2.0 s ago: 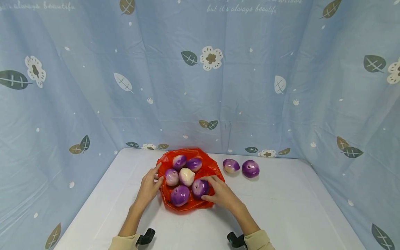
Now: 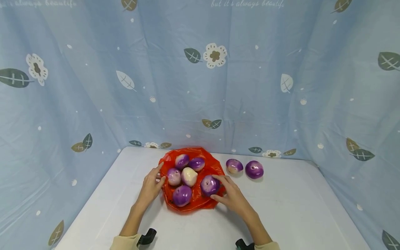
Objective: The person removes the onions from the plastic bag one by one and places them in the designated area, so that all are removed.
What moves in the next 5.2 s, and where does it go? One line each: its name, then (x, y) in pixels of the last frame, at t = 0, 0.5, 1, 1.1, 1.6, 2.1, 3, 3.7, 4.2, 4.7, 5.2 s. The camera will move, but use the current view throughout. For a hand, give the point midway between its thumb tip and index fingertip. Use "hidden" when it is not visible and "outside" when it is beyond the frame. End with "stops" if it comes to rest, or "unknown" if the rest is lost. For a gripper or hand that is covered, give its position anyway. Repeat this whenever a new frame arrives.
purple and white onion: (210, 185) (216, 182) (231, 177) (233, 177) (246, 174) (256, 172) (273, 175) (275, 175) (272, 173) stops
right hand: (211, 188) (217, 185) (232, 182) (235, 181) (248, 178) (260, 177) (277, 179) (278, 177) (276, 175) stops

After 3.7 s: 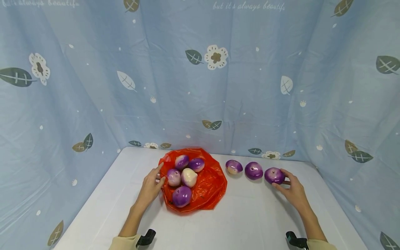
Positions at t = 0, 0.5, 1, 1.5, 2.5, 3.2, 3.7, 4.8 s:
right hand: (278, 179) (275, 176) (276, 174) (277, 174) (275, 171) (257, 169) (243, 170) (211, 180)

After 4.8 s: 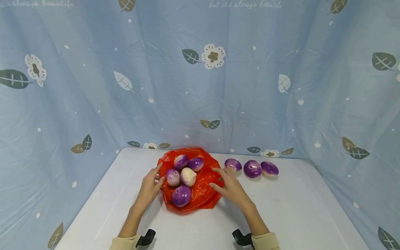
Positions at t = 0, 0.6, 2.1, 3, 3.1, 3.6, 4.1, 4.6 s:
purple and white onion: (181, 196) (181, 196) (181, 197) (181, 197) (182, 197) (184, 197) (187, 196) (192, 193)
right hand: (210, 179) (193, 187) (179, 198) (180, 199) (180, 199) (182, 199) (186, 198) (192, 196)

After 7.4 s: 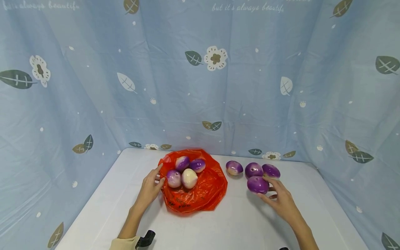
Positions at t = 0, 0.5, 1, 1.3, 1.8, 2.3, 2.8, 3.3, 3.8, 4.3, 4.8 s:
purple and white onion: (258, 185) (269, 188) (283, 186) (288, 184) (291, 180) (290, 176) stops
right hand: (261, 188) (273, 191) (287, 190) (293, 187) (296, 182) (295, 178) (294, 179) (294, 178) (296, 178) (297, 177) (297, 174)

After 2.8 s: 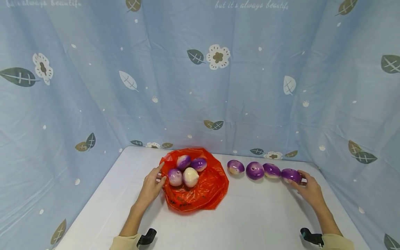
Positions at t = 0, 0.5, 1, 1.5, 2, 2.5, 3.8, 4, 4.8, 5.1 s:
right hand: (296, 179) (296, 178) (298, 178) (299, 177) (299, 174) (289, 171) (263, 177) (261, 178) (249, 181) (242, 182)

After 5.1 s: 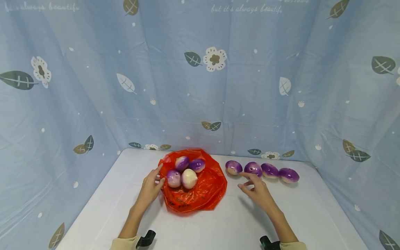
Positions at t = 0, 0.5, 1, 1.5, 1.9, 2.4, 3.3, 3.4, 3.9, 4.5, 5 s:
right hand: (240, 182) (225, 182) (215, 183) (204, 184) (197, 185) (193, 183) (186, 180) stops

